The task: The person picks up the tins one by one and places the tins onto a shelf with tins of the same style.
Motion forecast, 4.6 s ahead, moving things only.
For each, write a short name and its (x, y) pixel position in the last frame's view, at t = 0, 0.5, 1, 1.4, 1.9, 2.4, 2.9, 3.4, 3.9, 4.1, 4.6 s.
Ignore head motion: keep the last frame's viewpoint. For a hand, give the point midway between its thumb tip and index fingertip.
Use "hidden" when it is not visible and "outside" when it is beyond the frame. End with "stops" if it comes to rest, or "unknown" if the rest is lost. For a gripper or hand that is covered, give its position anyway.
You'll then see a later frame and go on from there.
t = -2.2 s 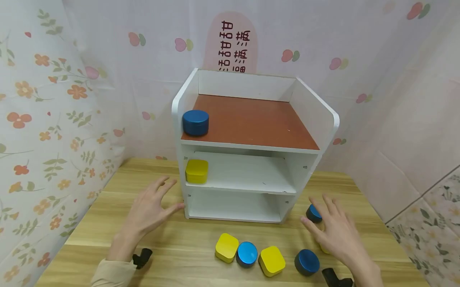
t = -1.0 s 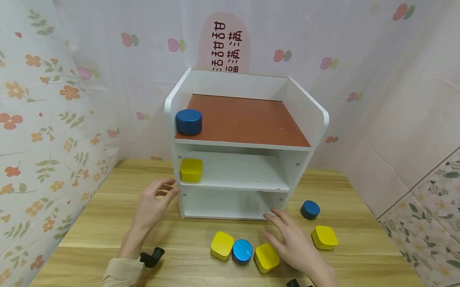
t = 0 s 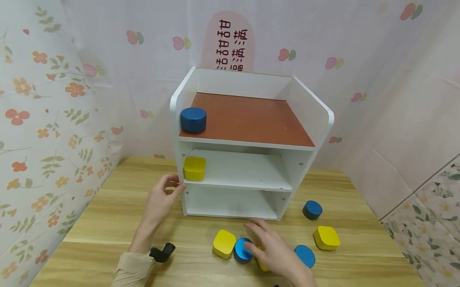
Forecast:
round blue tin: (243, 250) (244, 249) (245, 250) (249, 242) (251, 231) (249, 217) (249, 192) (243, 161) (234, 124) (234, 117) (235, 118)
right hand: (246, 235) (239, 244) (239, 252) (243, 245) (245, 234) (244, 221) (243, 196) (236, 164) (229, 123) (228, 115) (229, 113)

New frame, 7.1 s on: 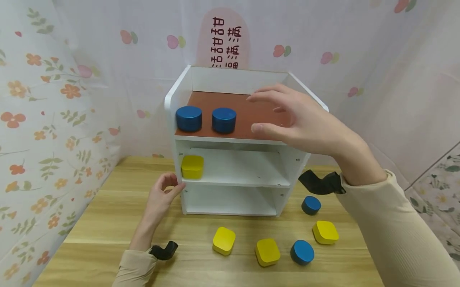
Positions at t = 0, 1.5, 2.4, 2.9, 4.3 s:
round blue tin: (302, 252) (302, 252) (303, 253) (304, 247) (302, 186)
right hand: (254, 116) (317, 230) (302, 248) (302, 245) (304, 186)

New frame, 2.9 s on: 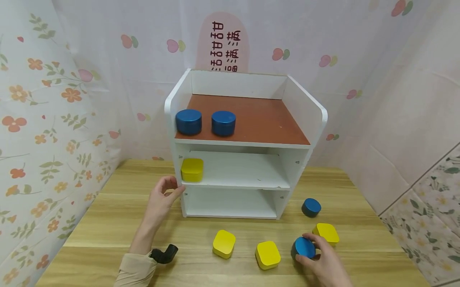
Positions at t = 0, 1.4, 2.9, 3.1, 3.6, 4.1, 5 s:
round blue tin: (303, 250) (301, 188) (260, 127) stops
right hand: (302, 247) (303, 188) (257, 123) (257, 121) (254, 122) (252, 116) (301, 105)

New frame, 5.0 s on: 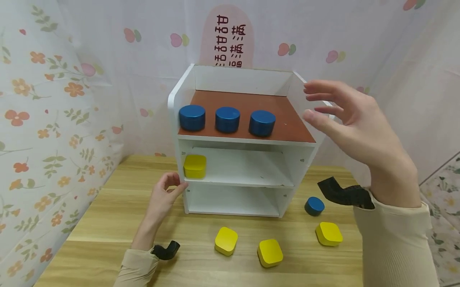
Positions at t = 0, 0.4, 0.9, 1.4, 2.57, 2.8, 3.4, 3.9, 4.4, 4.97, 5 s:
round blue tin: (314, 206) (314, 206) (314, 206) (314, 206) (314, 206) (314, 206) (315, 208) (319, 204) (330, 195) (335, 189) (336, 188)
right hand: (309, 102) (354, 129) (355, 167) (354, 188) (323, 197) (319, 200) (318, 204) (320, 202) (328, 191) (333, 183) (333, 183)

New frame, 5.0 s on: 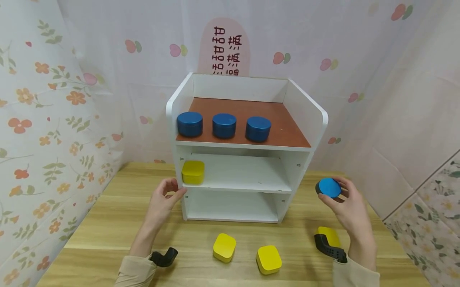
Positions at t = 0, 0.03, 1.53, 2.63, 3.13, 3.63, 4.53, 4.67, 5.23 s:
round blue tin: (328, 189) (328, 188) (306, 181) (299, 140) (293, 132) stops
right hand: (330, 186) (329, 186) (307, 182) (298, 142) (292, 130) (291, 129) (290, 128) (292, 132) (289, 154)

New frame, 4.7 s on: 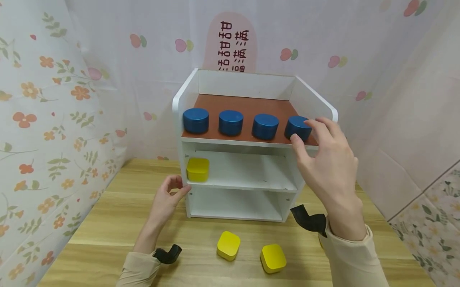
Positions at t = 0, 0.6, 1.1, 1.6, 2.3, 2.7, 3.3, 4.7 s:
square yellow tin: (229, 246) (229, 246) (229, 246) (229, 246) (229, 246) (227, 245) (227, 244) (225, 199)
right hand: (302, 130) (298, 153) (269, 183) (252, 214) (232, 235) (228, 239) (225, 244) (222, 201)

